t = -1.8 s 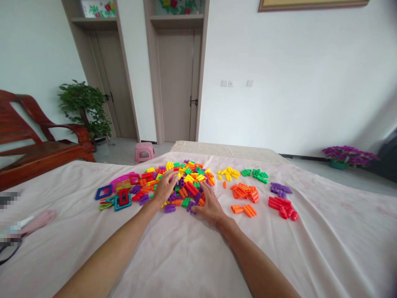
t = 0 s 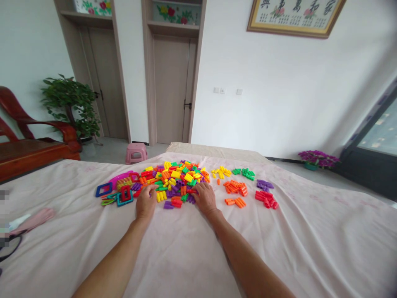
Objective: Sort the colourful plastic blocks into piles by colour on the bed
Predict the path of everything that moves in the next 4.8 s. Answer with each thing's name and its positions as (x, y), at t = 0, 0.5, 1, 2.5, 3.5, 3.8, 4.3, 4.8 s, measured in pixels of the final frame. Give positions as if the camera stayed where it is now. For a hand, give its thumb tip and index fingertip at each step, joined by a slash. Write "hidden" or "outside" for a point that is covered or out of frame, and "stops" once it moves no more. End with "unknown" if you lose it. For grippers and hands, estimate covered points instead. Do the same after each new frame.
bunch of red blocks: (267, 199) (267, 199) (261, 195) (277, 199) (281, 200) stops
small orange block: hidden hidden hidden hidden (202, 190) (204, 187) (239, 179) hidden
right hand: (193, 191)/(192, 190) (213, 181)/(210, 178) (258, 191)/(259, 189) (270, 197)/(277, 193) (204, 189)/(202, 188) (208, 186)/(206, 187) (243, 179)/(240, 177) (237, 179)/(232, 177)

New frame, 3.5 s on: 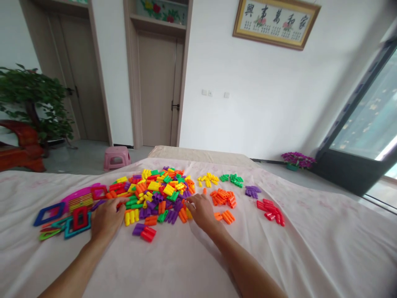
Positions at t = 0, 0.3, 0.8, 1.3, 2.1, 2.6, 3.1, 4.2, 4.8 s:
small orange block: (184, 204) (187, 200) (226, 188) hidden hidden hidden hidden hidden hidden
short yellow block: (189, 214) (189, 214) (189, 214) (189, 214) (203, 192) (209, 177) hidden hidden hidden
bunch of yellow blocks: (208, 180) (208, 180) (208, 180) (208, 180) (208, 180) (208, 180) hidden (207, 171) (209, 174)
right hand: (187, 203)/(185, 201) (191, 199)/(189, 199) (231, 188)/(228, 185) (224, 189)/(219, 186) (203, 199)/(201, 190) (214, 179)/(212, 173) unknown

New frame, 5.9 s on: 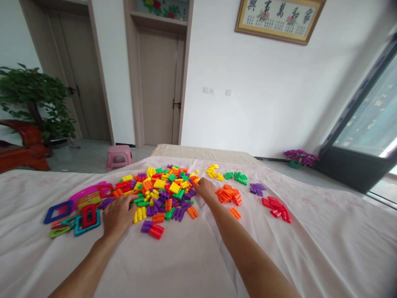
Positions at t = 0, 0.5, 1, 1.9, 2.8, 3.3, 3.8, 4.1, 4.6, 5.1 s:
orange tube block: (196, 184) (217, 196) (223, 197) hidden hidden hidden hidden hidden hidden hidden
orange double-tube block: (192, 213) (192, 213) (192, 213) (208, 211) (222, 222) stops
purple tube block: hidden hidden (187, 206) (187, 206) (187, 206) (245, 184) (258, 188) (258, 188) hidden hidden
right hand: (198, 186)/(199, 184) (218, 190)/(213, 192) (221, 217)/(217, 214) (209, 216)/(205, 210) (186, 211)/(184, 205) (240, 184)/(241, 183) (250, 190)/(247, 183) (212, 193)/(206, 188) (215, 188)/(212, 188) (248, 189)/(245, 191)

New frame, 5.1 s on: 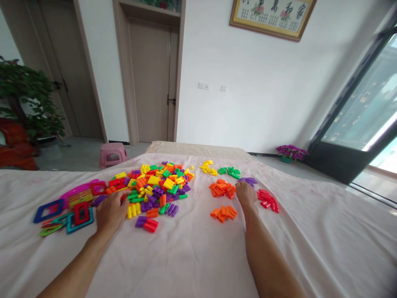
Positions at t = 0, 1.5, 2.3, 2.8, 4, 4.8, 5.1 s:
small yellow peg block: hidden (188, 194) (194, 184) (198, 175) hidden hidden (210, 179)
orange double-tube block: hidden hidden hidden (182, 181) (182, 181) (191, 183) (201, 197)
right hand: (240, 183)/(238, 185) (244, 183)/(243, 178) (198, 187)/(198, 187) (199, 178)/(197, 175) (200, 188)/(196, 182) (189, 186)/(189, 181) (203, 200)/(200, 195)

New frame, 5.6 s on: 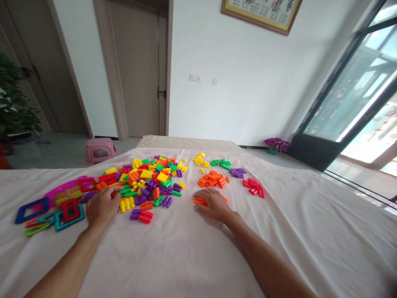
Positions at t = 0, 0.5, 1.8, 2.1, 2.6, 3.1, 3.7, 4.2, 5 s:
orange double-tube block: (199, 200) hidden (208, 202) stops
green tube block: (177, 194) (177, 194) (229, 169) (230, 170) (224, 164) (225, 163) (226, 163) hidden hidden
purple tube block: hidden hidden (175, 187) (175, 187) (175, 187) (175, 187) (175, 187) (175, 187) (220, 171)
right hand: (198, 204)/(194, 198) (194, 198)/(190, 197) (233, 172)/(229, 170) (237, 174)/(233, 174) (227, 169)/(222, 166) (229, 169)/(224, 166) (234, 174)/(228, 171) (202, 174)/(196, 172) (221, 172)/(221, 172)

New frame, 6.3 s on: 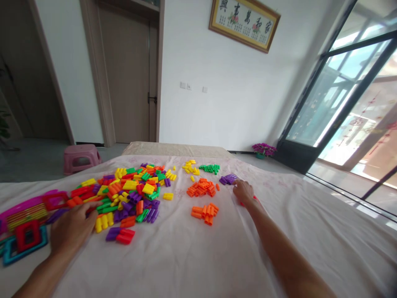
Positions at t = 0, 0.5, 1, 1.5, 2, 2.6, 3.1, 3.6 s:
yellow double-tube block: (168, 196) (168, 196) (185, 176) (189, 174) stops
purple tube block: hidden hidden (155, 204) (155, 204) (156, 204) (207, 173) (224, 182) (222, 181)
right hand: (237, 188)/(232, 184) (173, 198)/(171, 194) (188, 180)/(186, 174) (180, 188)/(174, 184) (156, 201)/(154, 201) (208, 170)/(206, 171) (228, 184)/(228, 180) (183, 185)/(179, 183)

